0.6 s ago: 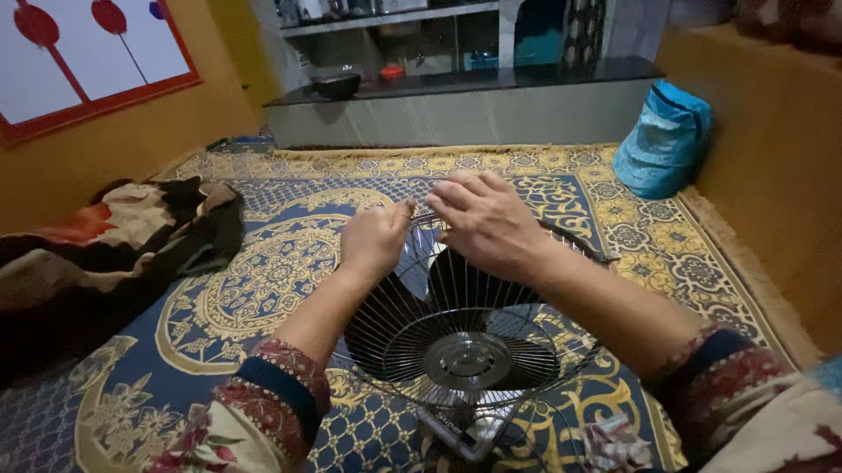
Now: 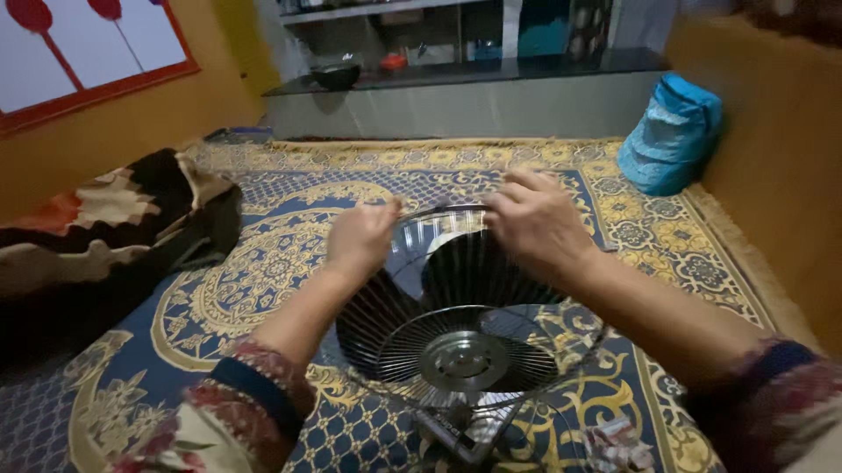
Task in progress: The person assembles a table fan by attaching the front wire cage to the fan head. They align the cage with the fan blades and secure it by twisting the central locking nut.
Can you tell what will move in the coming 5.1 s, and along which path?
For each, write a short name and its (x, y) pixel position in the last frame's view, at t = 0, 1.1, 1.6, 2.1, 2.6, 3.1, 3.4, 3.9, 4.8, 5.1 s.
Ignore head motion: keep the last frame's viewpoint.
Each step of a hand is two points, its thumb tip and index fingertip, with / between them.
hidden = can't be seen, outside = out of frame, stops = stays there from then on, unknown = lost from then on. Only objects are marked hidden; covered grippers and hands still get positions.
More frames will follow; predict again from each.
table fan with wire cage and black blades: (460, 318) (464, 319) (466, 314) (456, 314) (463, 316) (458, 307) (452, 309) (448, 297) (458, 298) (462, 295)
left hand: (396, 198)/(388, 238) (404, 193)/(393, 227) (408, 215)/(399, 220) (400, 211)/(388, 233) (409, 212)/(403, 230) (366, 214)/(361, 214) (277, 310)/(298, 308) (290, 317)/(318, 303) (266, 357)/(296, 346) (324, 386)/(349, 374)
right hand: (480, 218)/(487, 200) (453, 220)/(453, 193) (659, 257)/(656, 224) (627, 282)/(630, 259) (639, 279)/(635, 259) (691, 299)/(670, 276) (639, 377)/(622, 372) (599, 384)/(586, 369) (590, 385)/(574, 378) (515, 411)/(509, 408)

